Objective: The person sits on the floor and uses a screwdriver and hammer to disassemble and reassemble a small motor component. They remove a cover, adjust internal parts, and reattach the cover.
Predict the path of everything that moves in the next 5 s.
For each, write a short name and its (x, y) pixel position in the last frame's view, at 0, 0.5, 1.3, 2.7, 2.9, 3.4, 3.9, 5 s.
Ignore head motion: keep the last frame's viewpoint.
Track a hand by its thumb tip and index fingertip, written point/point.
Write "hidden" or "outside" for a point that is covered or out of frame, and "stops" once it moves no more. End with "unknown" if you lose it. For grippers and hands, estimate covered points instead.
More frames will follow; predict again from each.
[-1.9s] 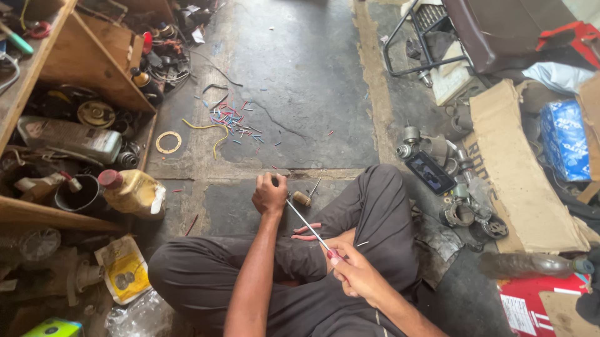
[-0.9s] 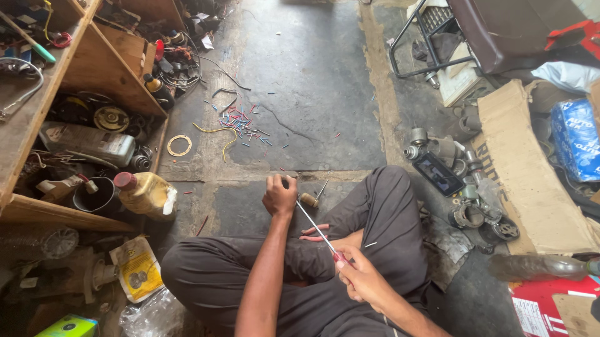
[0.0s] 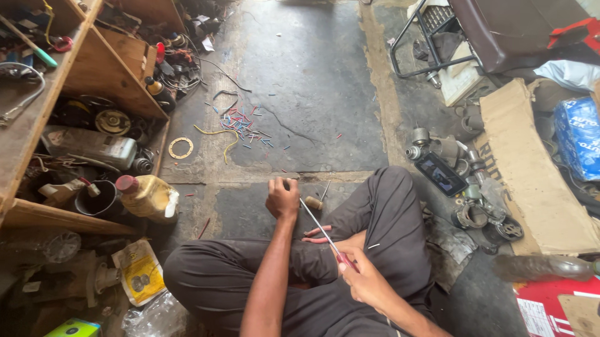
red-handled screwdriver: (325, 234) (328, 232) (328, 234) (334, 196) (337, 192) (312, 195) (271, 186) (271, 186)
pink-handled pliers: (317, 235) (317, 235) (317, 235) (317, 235) (317, 235) (317, 235) (301, 235) (314, 199)
black plastic horn cover: (287, 184) (293, 186) (290, 186) (320, 223) (323, 226) (293, 187) (262, 191) (267, 189)
round metal horn body: hidden hidden hidden hidden hidden (306, 191) (280, 197) (287, 197)
left hand: (290, 178)/(286, 183) (297, 180)/(292, 185) (294, 179)/(289, 184) (322, 203)/(313, 201) (334, 218)/(321, 214) (287, 183)/(293, 182) (257, 190)/(267, 177) (245, 183)/(262, 179)
right hand: (343, 266)/(337, 256) (343, 255)/(339, 249) (340, 256)/(337, 255) (376, 212)/(378, 195) (366, 210)/(359, 199) (329, 233)/(331, 217) (303, 247)/(304, 239) (339, 224)/(328, 212)

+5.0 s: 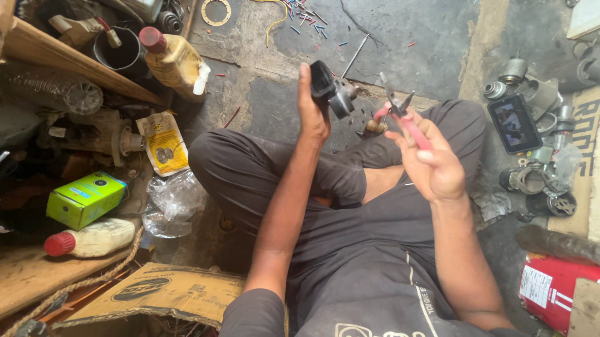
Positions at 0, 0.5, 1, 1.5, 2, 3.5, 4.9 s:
pink-handled pliers: (401, 114) (383, 130) (452, 174) (480, 178) (469, 169) (457, 140) (384, 134)
black plastic horn cover: (322, 81) (324, 94) (322, 98) (319, 97) (321, 99) (316, 94) (321, 109)
round metal horn body: (343, 98) (344, 105) (345, 106) (342, 105) (342, 106) (337, 101) (341, 115)
left hand: (299, 67)/(318, 68) (322, 68)/(322, 71) (326, 71)/(330, 94) (318, 72)/(318, 86) (317, 73)/(317, 86) (312, 70)/(318, 82) (315, 78)/(321, 90)
right hand: (419, 153)/(408, 134) (379, 158)/(377, 148) (405, 172)/(393, 164) (417, 172)/(427, 159) (425, 188)/(434, 171) (427, 164)/(421, 162) (382, 158)/(380, 159)

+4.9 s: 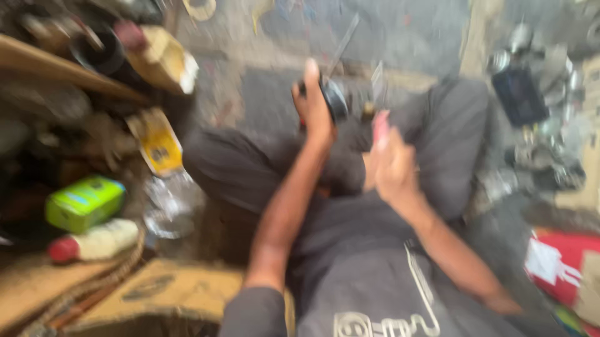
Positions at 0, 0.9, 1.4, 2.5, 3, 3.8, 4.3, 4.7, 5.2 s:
pink-handled pliers: (380, 117) (424, 116) (367, 117) (338, 137) (320, 135) stops
black plastic horn cover: (314, 94) (318, 77) (326, 71) (319, 78) (313, 74) (335, 113) (367, 148) (381, 164) (359, 92)
round metal horn body: (335, 98) (335, 98) (338, 101) (332, 104) (330, 99) (349, 117) (357, 109) (364, 102) (371, 94)
wooden-handled hammer: hidden hidden hidden hidden hidden hidden outside outside (101, 327)
left hand: (305, 61)/(313, 73) (300, 65)/(330, 67) (303, 64)/(337, 53) (291, 68)/(335, 56) (285, 64)/(331, 55) (337, 104)/(329, 106) (198, 227)/(193, 236) outside (150, 227)/(141, 235)
right hand: (379, 142)/(377, 143) (424, 139)/(415, 116) (373, 126)/(373, 137) (345, 157)/(347, 147) (386, 150)/(404, 148) (351, 137)/(355, 109) (370, 136)/(361, 139) (375, 150)/(374, 148) (355, 110)/(382, 83)

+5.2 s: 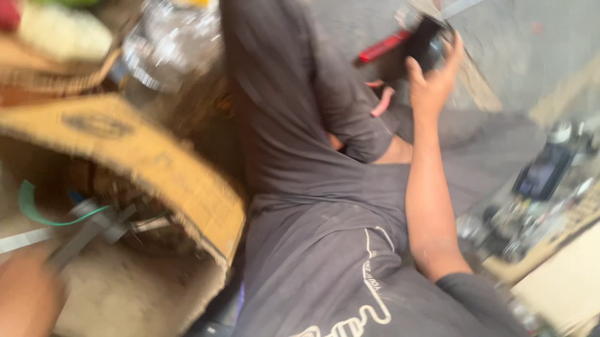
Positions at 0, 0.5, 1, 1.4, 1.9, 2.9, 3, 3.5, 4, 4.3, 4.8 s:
black plastic horn cover: (424, 42) (405, 9) (378, 36) (384, 43) (378, 42) (380, 44) (380, 46) (379, 41) (383, 42) (386, 56) (368, 31)
round metal horn body: (439, 49) (417, 46) (392, 43) (394, 39) (385, 37) (390, 39) (389, 41) (387, 35) (392, 36) (396, 50) (377, 22)
wooden-handled hammer: (82, 239) (433, 70) (431, 136) (439, 79) (401, 64) (439, 151) (463, 141) (420, 84) (405, 87) (430, 149) (398, 78)
left hand: (151, 140)/(141, 145) (337, 100)/(320, 87) (375, 45)/(396, 2) (378, 45)/(364, 38) (370, 52)/(361, 43) (373, 52)/(362, 47) (374, 51)/(363, 47) (374, 51)/(364, 45) (379, 53)/(368, 46) (378, 63)/(370, 58) (375, 43)/(363, 37)
right hand: (410, 65)/(458, 38) (414, 120)/(404, 89) (422, 121)/(425, 112) (428, 72)/(453, 44) (394, 48)/(409, 27) (478, 46)/(494, 27) (492, 39)/(516, 15) (427, 51)/(439, 39) (403, 61)/(413, 49) (457, 54)/(466, 37) (407, 57)/(416, 43)

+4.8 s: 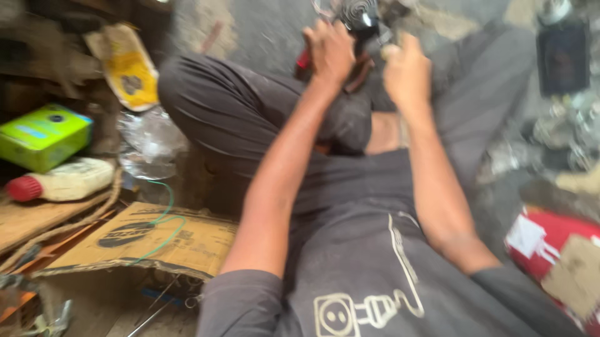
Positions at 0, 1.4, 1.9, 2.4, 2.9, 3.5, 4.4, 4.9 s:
black plastic horn cover: (356, 23) outside outside outside outside outside outside hidden
round metal horn body: (359, 13) outside outside outside (397, 37) (424, 62) (408, 72) (405, 71)
wooden-handled hammer: (396, 66) (417, 104) (416, 104) (416, 102) (371, 102) (378, 90) stops
left hand: (361, 35)/(348, 30) outside (375, 10)/outside outside (409, 75)/outside (403, 72)/(405, 34) (386, 65)/(384, 60) (384, 66)/(380, 67)
right hand: (400, 43)/(406, 28) (406, 88)/(410, 77) (407, 87)/(410, 77) (408, 77)/(406, 74) (391, 64)/(391, 51) (428, 72)/(428, 43) (404, 89)/(424, 57) (406, 83)/(417, 54)

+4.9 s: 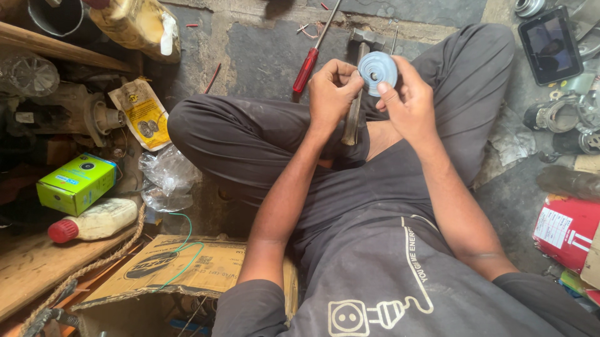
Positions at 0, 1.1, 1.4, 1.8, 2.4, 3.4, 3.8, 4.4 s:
round metal horn body: (378, 73) (377, 81) (378, 82) (389, 78) (378, 81) (383, 76) (377, 78) (386, 78)
left hand: (360, 72)/(357, 73) (365, 80)/(359, 74) (361, 78)/(359, 75) (368, 78)/(369, 71) (362, 79)/(363, 74) (365, 74)/(364, 70) (363, 77)/(358, 75) (365, 77)/(362, 80)
right hand: (380, 84)/(386, 56) (382, 88)/(382, 67) (382, 86)/(384, 64) (397, 81)/(393, 62) (379, 89)/(386, 64) (384, 88)/(394, 61) (378, 92)/(389, 64) (395, 82)/(393, 64)

